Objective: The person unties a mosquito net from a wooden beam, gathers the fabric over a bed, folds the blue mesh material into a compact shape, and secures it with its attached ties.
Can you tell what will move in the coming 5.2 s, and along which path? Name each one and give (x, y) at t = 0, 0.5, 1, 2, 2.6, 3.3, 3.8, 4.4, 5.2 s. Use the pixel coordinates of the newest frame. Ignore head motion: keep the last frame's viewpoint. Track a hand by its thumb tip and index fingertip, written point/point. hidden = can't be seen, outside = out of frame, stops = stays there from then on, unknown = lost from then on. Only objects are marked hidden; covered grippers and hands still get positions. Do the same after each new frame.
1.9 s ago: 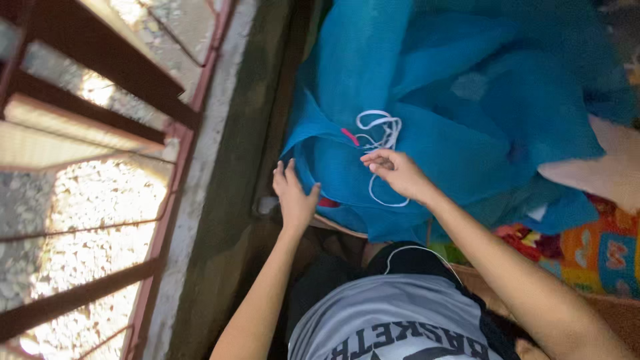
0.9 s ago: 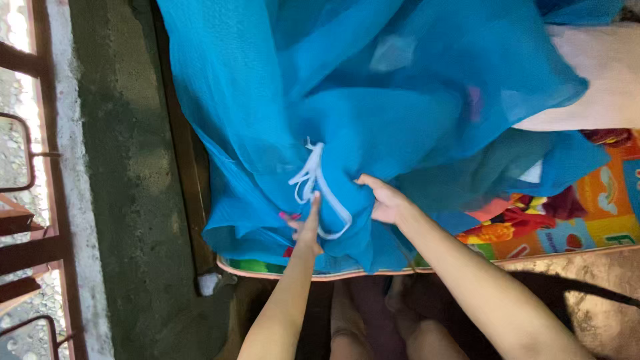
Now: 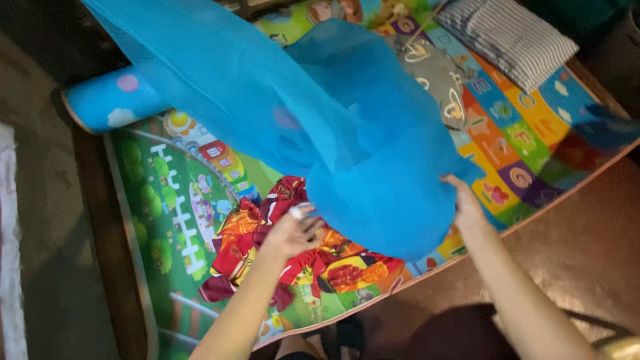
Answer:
blue mosquito net with ties: (340, 135) (358, 97) (281, 50) outside stops
left hand: (307, 209)/(311, 209) (258, 149)/(262, 146) (188, 135)/(189, 129) (52, 254)/(67, 236) (26, 201)/(34, 186) unknown
right hand: (442, 178)/(435, 174) outside (318, 111)/(324, 113) (166, 114)/(170, 127) (88, 86)/(83, 92) outside outside outside outside

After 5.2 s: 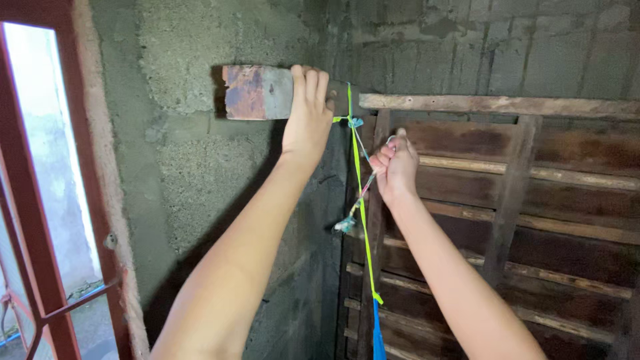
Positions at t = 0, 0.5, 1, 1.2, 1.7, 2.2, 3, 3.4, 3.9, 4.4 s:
knotted multicolored cord: (371, 178) (393, 156) (360, 196) (353, 198) (366, 194) (340, 212) (362, 196) (336, 225) (363, 208) (361, 212)
left hand: (319, 116)/(317, 94) (322, 115)/(317, 97) (340, 129)/(337, 111) (337, 118)/(336, 109) (338, 109)/(337, 109) (335, 120)/(336, 111) (335, 123)/(338, 104) (330, 132)/(336, 105) (347, 123)/(347, 112) (338, 115)/(339, 114)
right hand: (402, 127)/(394, 144) (383, 141)/(378, 148) (366, 143)/(361, 154) (365, 138)/(360, 149) (355, 143)/(356, 140) (338, 137)/(344, 129) (345, 133)/(346, 132) (334, 147)/(333, 143) (344, 151)/(343, 150) (349, 156)/(349, 158)

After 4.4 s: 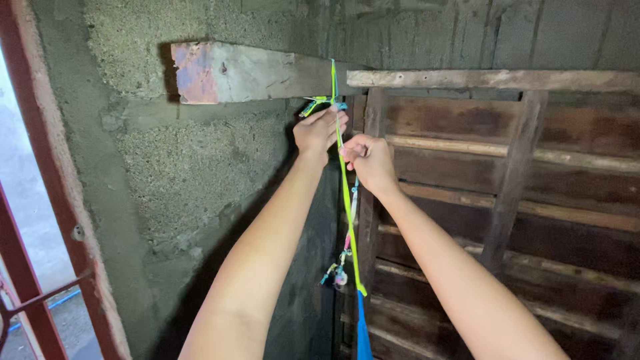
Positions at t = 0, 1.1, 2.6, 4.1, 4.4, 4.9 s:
knotted multicolored cord: (354, 205) (354, 182) (341, 178) (354, 183) (368, 186) (376, 188)
left hand: (334, 110)/(336, 109) (349, 114)/(347, 108) (345, 100)/(343, 99) (348, 116)/(346, 112) (362, 157)/(362, 154) (340, 113)/(340, 87)
right hand: (342, 150)/(342, 151) (352, 112)/(354, 98) (353, 91)/(355, 85) (353, 97)/(357, 90) (362, 94)/(366, 87) (372, 107)/(368, 109)

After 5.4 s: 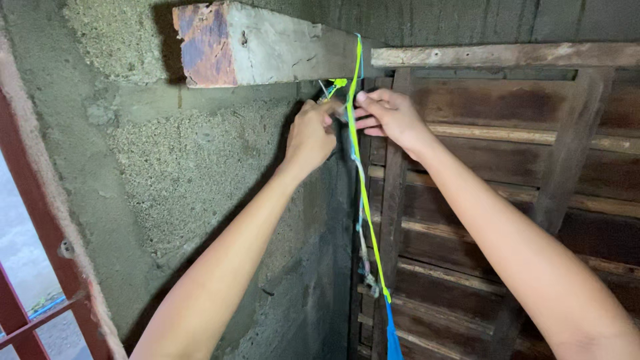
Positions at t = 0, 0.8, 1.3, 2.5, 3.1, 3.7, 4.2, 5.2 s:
blue mosquito net with ties: (392, 334) (434, 346) outside outside outside outside outside outside
knotted multicolored cord: (361, 200) (397, 138) (329, 249) (293, 245) (340, 163) (340, 163) (340, 163) hidden
left hand: (324, 129)/(339, 110) (346, 154)/(331, 143) (343, 264)/(334, 256) (317, 348)/(328, 339) (440, 355)/(440, 349) outside unknown
right hand: (364, 96)/(360, 106) (415, 101)/(412, 114) (388, 216)/(397, 236) (404, 267)/(399, 262) outside outside unknown

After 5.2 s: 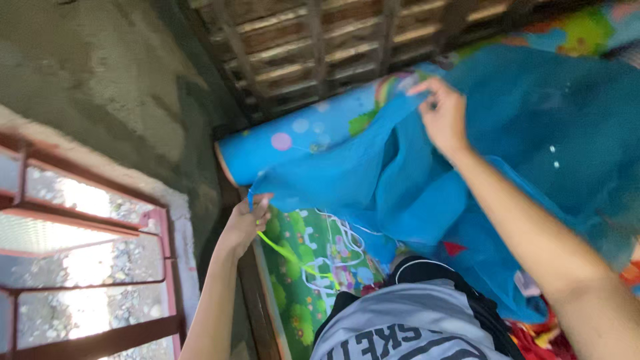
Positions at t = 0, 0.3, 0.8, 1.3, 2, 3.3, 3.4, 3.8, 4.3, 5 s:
blue mosquito net with ties: (450, 175) (468, 186) (467, 177) (481, 167) (511, 224) (594, 226) (591, 224) outside outside outside
left hand: (265, 198)/(272, 200) (298, 208)/(307, 209) (334, 264)/(343, 264) (341, 283)/(350, 277) (426, 278)/(436, 270) (612, 352)/outside (587, 346)/outside outside outside outside
right hand: (422, 102)/(412, 92) (421, 158)/(421, 146) (447, 239)/(454, 248) (491, 179)/(463, 186) outside/(586, 205) outside outside outside/(615, 353) (511, 278)/(498, 229) outside

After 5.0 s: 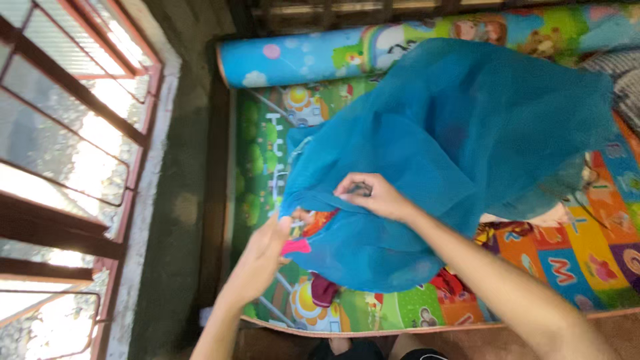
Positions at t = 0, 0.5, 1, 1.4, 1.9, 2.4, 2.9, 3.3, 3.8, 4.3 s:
blue mosquito net with ties: (440, 160) (420, 149) (409, 134) (404, 143) (414, 160) (413, 156) (427, 99) (427, 107) (421, 104) (403, 128)
left hand: (285, 222)/(301, 218) (198, 215)/(212, 197) (160, 252)/(185, 234) (186, 233)/(212, 230) (153, 178)/(177, 184) (209, 208)/(215, 218) (139, 155)/(160, 160) (117, 160)/(137, 159) (153, 37)/(174, 34) (228, 180)/(237, 187)
right hand: (342, 199)/(339, 196) (382, 194)/(379, 181) (398, 110)/(407, 102) (382, 143)/(377, 140) (428, 48)/(432, 47) (440, 141)/(442, 148) (468, 61)/(477, 36) (422, 164)/(423, 144) outside (463, 230)/(467, 229)

